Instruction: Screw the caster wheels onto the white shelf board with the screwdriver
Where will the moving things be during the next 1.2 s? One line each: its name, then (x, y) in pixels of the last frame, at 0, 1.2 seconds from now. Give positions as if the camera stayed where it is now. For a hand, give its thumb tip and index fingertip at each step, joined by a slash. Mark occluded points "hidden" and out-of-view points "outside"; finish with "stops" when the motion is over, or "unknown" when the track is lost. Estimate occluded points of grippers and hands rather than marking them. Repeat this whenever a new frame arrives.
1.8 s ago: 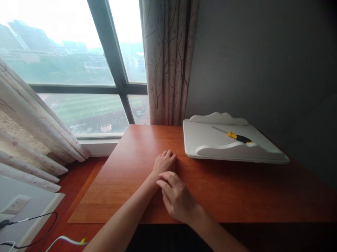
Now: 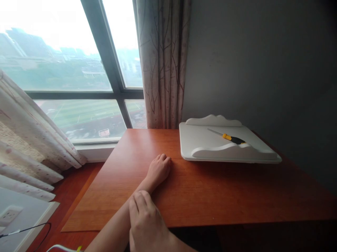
right hand: (128, 229)/(128, 199) (172, 166)/(170, 167)

